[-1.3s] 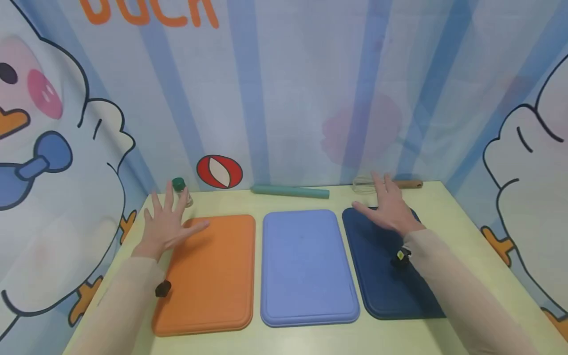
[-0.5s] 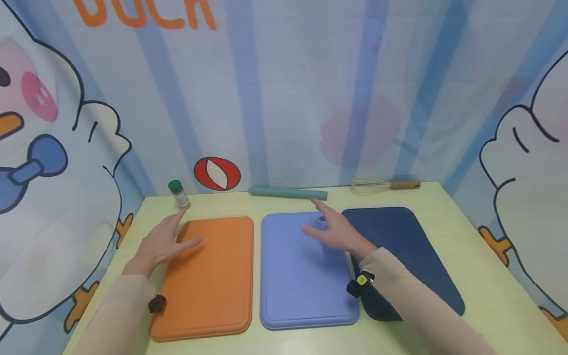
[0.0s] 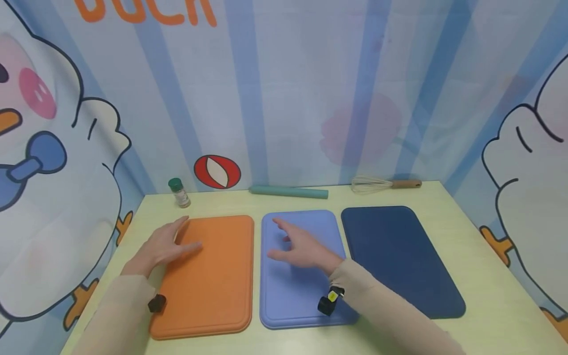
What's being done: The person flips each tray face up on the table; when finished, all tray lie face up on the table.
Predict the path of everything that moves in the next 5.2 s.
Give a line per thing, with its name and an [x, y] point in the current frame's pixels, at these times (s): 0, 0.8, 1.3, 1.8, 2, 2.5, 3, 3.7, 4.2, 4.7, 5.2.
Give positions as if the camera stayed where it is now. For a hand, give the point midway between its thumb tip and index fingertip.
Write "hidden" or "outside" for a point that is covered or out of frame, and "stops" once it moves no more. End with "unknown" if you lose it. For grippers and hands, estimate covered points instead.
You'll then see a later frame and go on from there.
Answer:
left hand: [202, 226] [198, 230] [199, 232] [200, 233] [198, 232] [195, 230] [195, 229] [191, 228] [185, 227] [184, 225] [184, 221]
right hand: [271, 230] [248, 252] [243, 257] [243, 261] [242, 262] unknown

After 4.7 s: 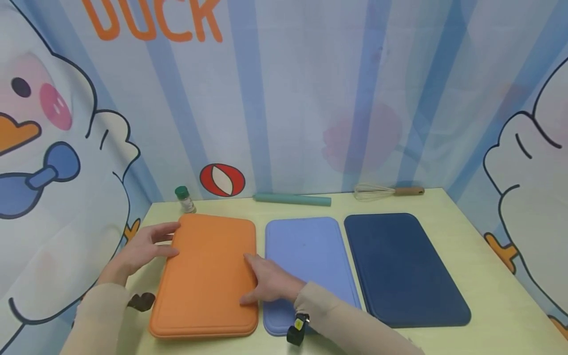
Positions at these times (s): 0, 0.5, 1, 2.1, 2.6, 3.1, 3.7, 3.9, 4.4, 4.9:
orange tray: [209, 273] [210, 270] [211, 267] [217, 264] [220, 262] [224, 260] [228, 259] stops
left hand: [189, 231] [190, 227] [190, 220] [197, 211] [203, 208] [208, 206] [214, 203] [216, 201] [221, 201] [223, 200]
right hand: [245, 268] [245, 267] [244, 267] [234, 255] [225, 247] [215, 244] [209, 243] [207, 242] stops

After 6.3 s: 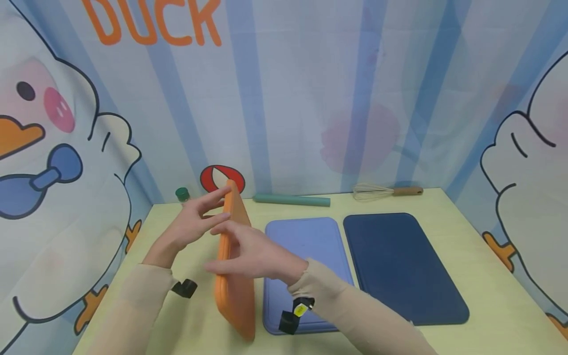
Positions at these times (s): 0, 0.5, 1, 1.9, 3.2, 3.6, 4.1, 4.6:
orange tray: [233, 258] [225, 257] [223, 257] [222, 257] [234, 243] stops
left hand: [235, 198] [241, 199] [242, 199] [239, 204] [206, 228] [209, 233] [206, 235] [202, 234]
right hand: [214, 243] [219, 247] [223, 244] [240, 238] [261, 228] [262, 227] [265, 227] [269, 226]

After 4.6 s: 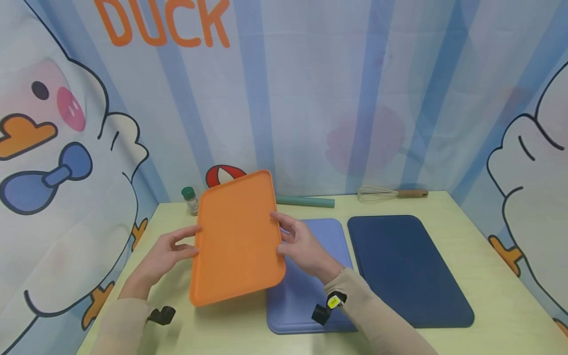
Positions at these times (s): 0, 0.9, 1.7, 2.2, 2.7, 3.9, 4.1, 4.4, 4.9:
orange tray: [237, 239] [235, 241] [231, 247] [227, 251] [224, 254] [220, 266] [219, 269] stops
left hand: [208, 233] [203, 232] [200, 234] [197, 236] [195, 241] [193, 253] [191, 255] stops
right hand: [274, 226] [275, 232] [272, 240] [268, 245] [264, 253] [261, 267] [260, 274] [257, 271] [255, 268]

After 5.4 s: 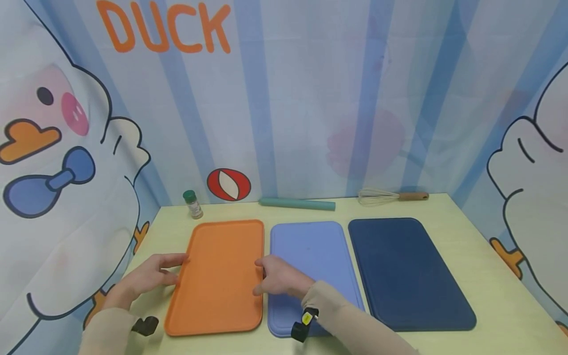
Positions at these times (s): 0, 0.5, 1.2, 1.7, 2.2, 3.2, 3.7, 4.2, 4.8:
left hand: [193, 261] [193, 261] [197, 254] [212, 240] [235, 241] [276, 242] [284, 245] stops
right hand: [255, 270] [255, 269] [260, 262] [278, 252] [296, 244] [331, 246] [333, 252] [334, 259] [338, 263]

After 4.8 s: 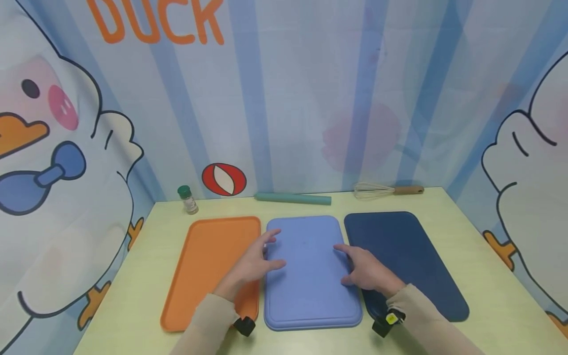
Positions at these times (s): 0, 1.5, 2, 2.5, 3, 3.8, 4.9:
light blue tray: [310, 269] [307, 262] [306, 261] [306, 259] [307, 257] [307, 254] [309, 251]
left hand: [283, 239] [272, 223] [272, 221] [271, 217] [273, 214] [274, 210] [278, 205]
right hand: [334, 258] [328, 252] [326, 250] [324, 248] [320, 243] [291, 233] [273, 241]

